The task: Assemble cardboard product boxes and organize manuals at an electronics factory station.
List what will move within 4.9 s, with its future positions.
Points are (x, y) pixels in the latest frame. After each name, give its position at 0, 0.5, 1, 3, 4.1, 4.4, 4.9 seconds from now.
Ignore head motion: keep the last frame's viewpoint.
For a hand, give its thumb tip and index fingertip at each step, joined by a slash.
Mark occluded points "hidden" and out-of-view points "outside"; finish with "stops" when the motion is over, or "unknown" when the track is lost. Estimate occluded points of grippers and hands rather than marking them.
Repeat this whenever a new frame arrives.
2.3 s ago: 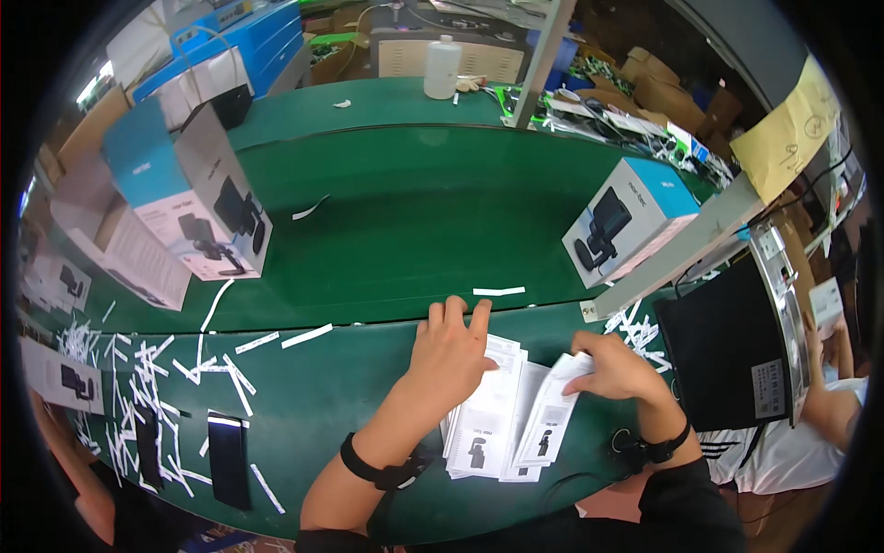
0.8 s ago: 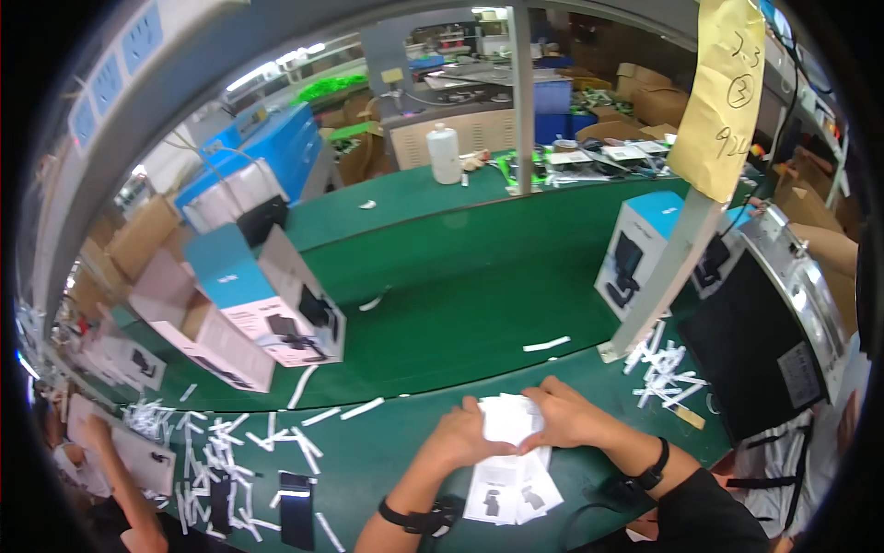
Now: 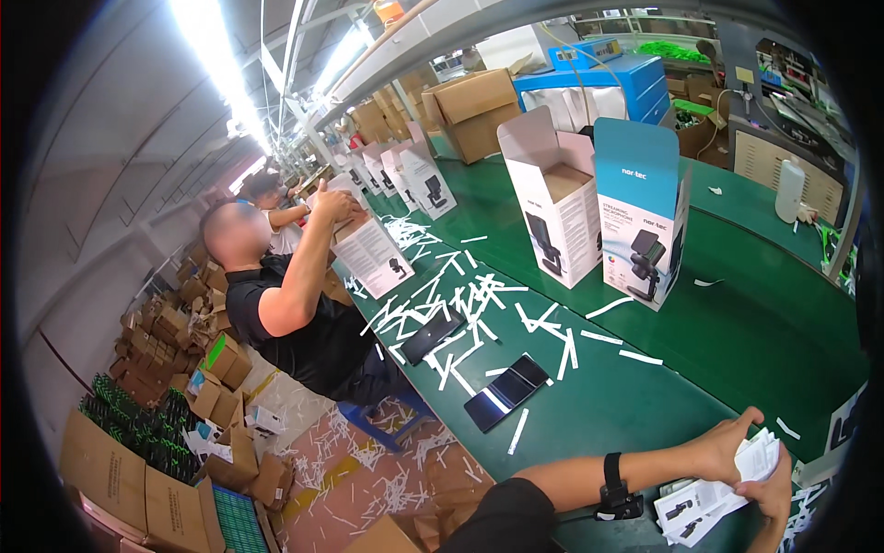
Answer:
stack of white manuals: (716, 491) (737, 438) (766, 443) hidden (715, 461) (721, 460) (712, 453)
white product box with blue lid: (639, 218) (639, 218) (639, 218) (639, 218) (639, 218) (639, 218) (727, 269)
left hand: (729, 487)/(757, 417) (697, 435)/(721, 411) (704, 444)/(742, 400) (682, 439)/(707, 395) (701, 478)/(722, 429) (701, 471)/(729, 418) (705, 442)/(711, 436)
right hand: (738, 495)/(765, 437) (727, 459)/(752, 431) (762, 439)/(784, 415) (722, 455)/(775, 414) (773, 375)/(803, 332) (757, 303)/(780, 263) (761, 341)/(764, 325)

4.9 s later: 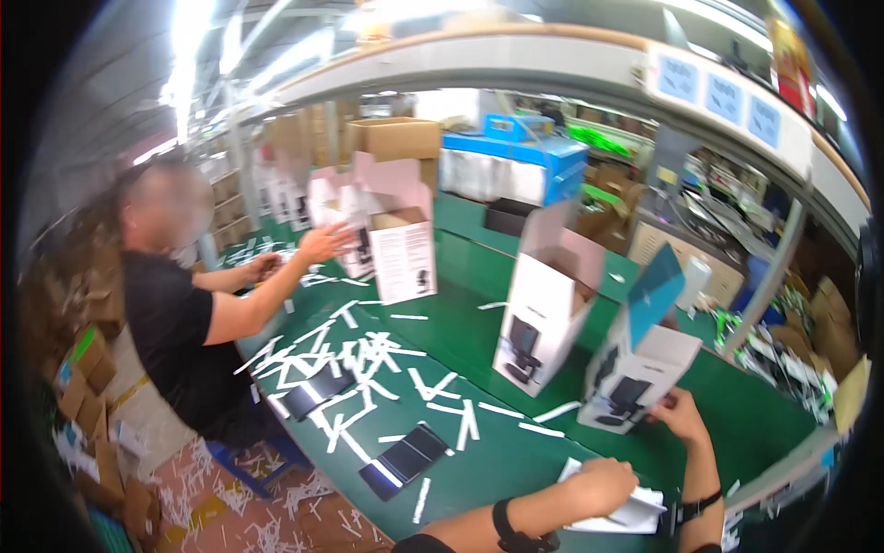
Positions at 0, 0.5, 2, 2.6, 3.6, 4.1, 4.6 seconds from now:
white product box with blue lid: (635, 357) (640, 364) (776, 412) (737, 423) hidden hidden (759, 369)
white folded manual: hidden hidden (680, 410) (730, 323) hidden hidden (706, 324)
left hand: (605, 496)/(609, 491) (600, 510)/(601, 494) (681, 419)/(686, 381) (715, 353)/(745, 310) (701, 383)/(695, 312) (703, 364)/(701, 313) (697, 387)/(708, 308)
right hand: (649, 408)/(650, 395) (698, 324)/(673, 318) (729, 418)/(744, 401) (739, 413)/(753, 395) unknown

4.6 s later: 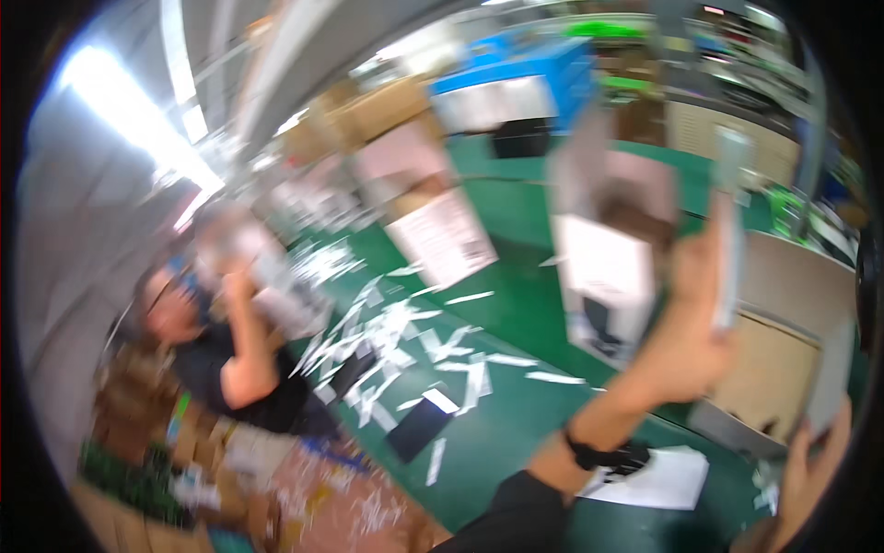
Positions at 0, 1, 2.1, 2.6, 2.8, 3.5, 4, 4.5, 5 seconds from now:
white product box with blue lid: (773, 353) (818, 352) (842, 276) (854, 328) (846, 316) (825, 353) (816, 283) (783, 405) (793, 411)
white folded manual: (728, 228) (758, 316) hidden hidden hidden hidden hidden hidden hidden
left hand: (730, 326)/(722, 203) (760, 349)/(766, 272) (753, 303)/(742, 268) (762, 370)/(743, 287) (748, 378)/(733, 297) (752, 374)/(784, 267) (763, 266)/(749, 221) (766, 330)/(770, 276) (772, 353)/(795, 295)
right hand: (815, 437)/(840, 401) (831, 395)/(836, 388) (801, 367)/(828, 334) (826, 378)/(841, 338) (816, 387)/(828, 345) (825, 407)/(852, 339) (787, 389)/(812, 346) (798, 371)/(804, 350) (818, 380)/(834, 329)

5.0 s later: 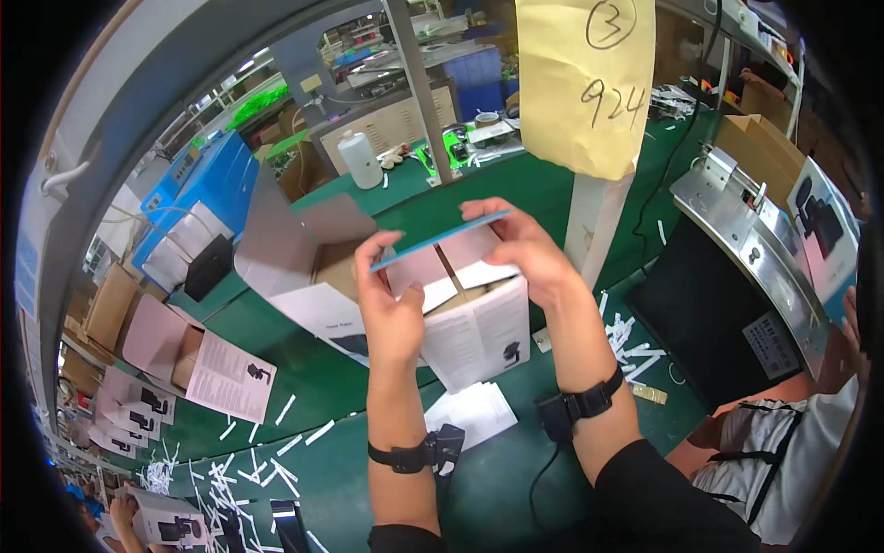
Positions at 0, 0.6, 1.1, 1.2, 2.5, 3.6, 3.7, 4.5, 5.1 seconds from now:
stack of white manuals: (470, 418) (470, 418) (470, 418) (470, 418) (470, 418) (467, 422) (460, 424) (452, 437) (452, 437)
white product box with blue lid: (463, 307) (482, 326) (478, 324) (473, 321) (480, 304) (521, 233) stops
white product box with blue lid: (311, 279) (311, 279) (311, 279) (311, 279) (311, 279) (340, 326) (336, 323) (343, 274) (391, 258)
white folded manual: hidden hidden hidden hidden hidden hidden hidden (401, 404) (265, 280)
left hand: (415, 289)/(392, 240) (450, 342)/(426, 299) (444, 316)/(430, 295) (444, 322)/(431, 306) (487, 295)/(478, 298) (474, 454)/(438, 396) (470, 451)/(437, 397) (382, 428)/(368, 417) (303, 282)/(269, 278)
right hand: (485, 258)/(466, 215) (535, 349)/(508, 283) (512, 297)/(511, 274) (515, 306)/(513, 288) (519, 270)/(523, 272) (470, 256)/(444, 226) (480, 263)/(445, 230) (399, 324)/(386, 300) (435, 225)/(440, 194)

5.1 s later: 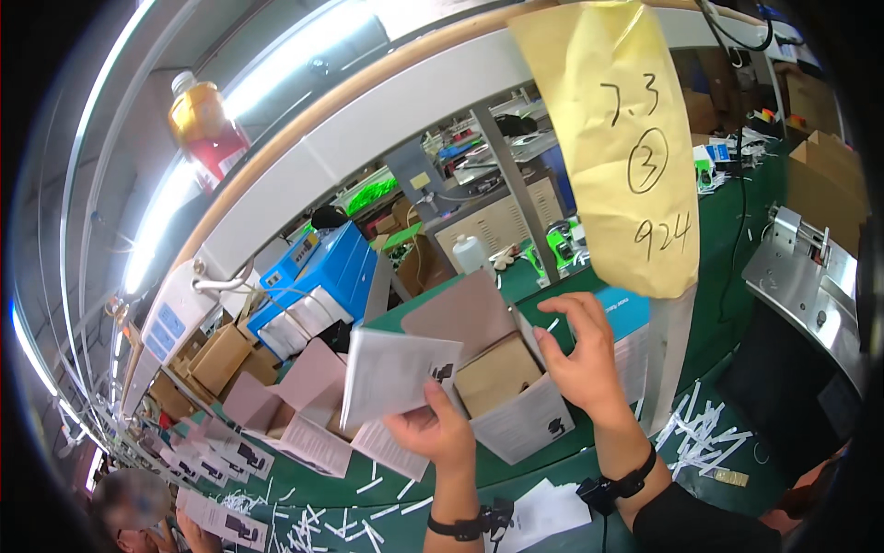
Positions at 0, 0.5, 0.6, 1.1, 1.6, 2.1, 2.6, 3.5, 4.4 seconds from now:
white product box with blue lid: (500, 376) (483, 373) (487, 374) (495, 378) (493, 378) (528, 379) (537, 412) (544, 377) (558, 373)
white folded manual: (398, 373) (427, 365) (436, 348) hidden hidden hidden hidden hidden hidden
left hand: (430, 378)/(402, 372) (454, 393)/(407, 364) (469, 379)/(412, 344) (494, 354)/(461, 320) (543, 387)/(540, 351) (526, 374)/(544, 362) (537, 385)/(525, 365) (534, 390)/(538, 380) (556, 394)/(542, 393)
right hand: (542, 334)/(546, 308) (534, 332)/(541, 293) (553, 320)/(556, 288) (579, 289)/(579, 268) (568, 347)/(570, 351) (590, 335)/(588, 278) (596, 360)/(593, 338) (584, 378)/(585, 371) (578, 403)/(587, 392)

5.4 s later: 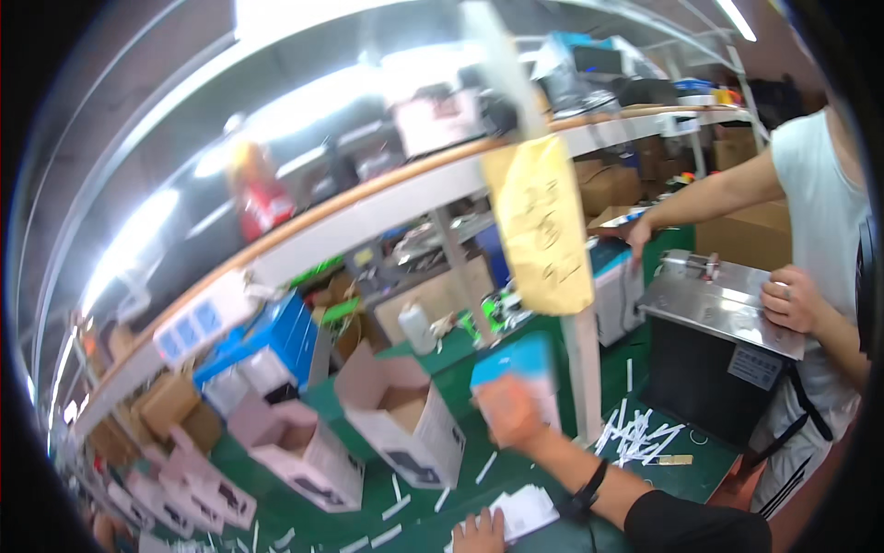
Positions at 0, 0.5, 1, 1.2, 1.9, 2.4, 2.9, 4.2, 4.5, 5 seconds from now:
white product box with blue lid: (519, 387) (537, 371) stops
white product box with blue lid: (403, 419) (398, 418) (432, 412) (442, 413) (431, 415) (435, 407) (445, 402) (470, 415) (478, 419) (483, 408)
white folded manual: hidden hidden (351, 418) (374, 397) (375, 423) (397, 425) hidden hidden hidden hidden
left hand: (509, 543)/(492, 511) outside/(458, 534) (364, 442)/(346, 431) (380, 403)/(363, 408) (366, 423)/(335, 379) (383, 396)/(353, 374) (415, 418)/(392, 390) (460, 435)/(444, 412) (464, 445)/(450, 418) (453, 426)/(444, 410)
right hand: (487, 408)/(480, 400) (423, 445)/(413, 439) (477, 374)/(489, 341) (460, 396)/(473, 355) (457, 409)/(459, 391) (475, 396)/(475, 381) (482, 386)/(479, 360) (495, 416)/(480, 400) (485, 444)/(478, 411) (479, 421)/(482, 406)

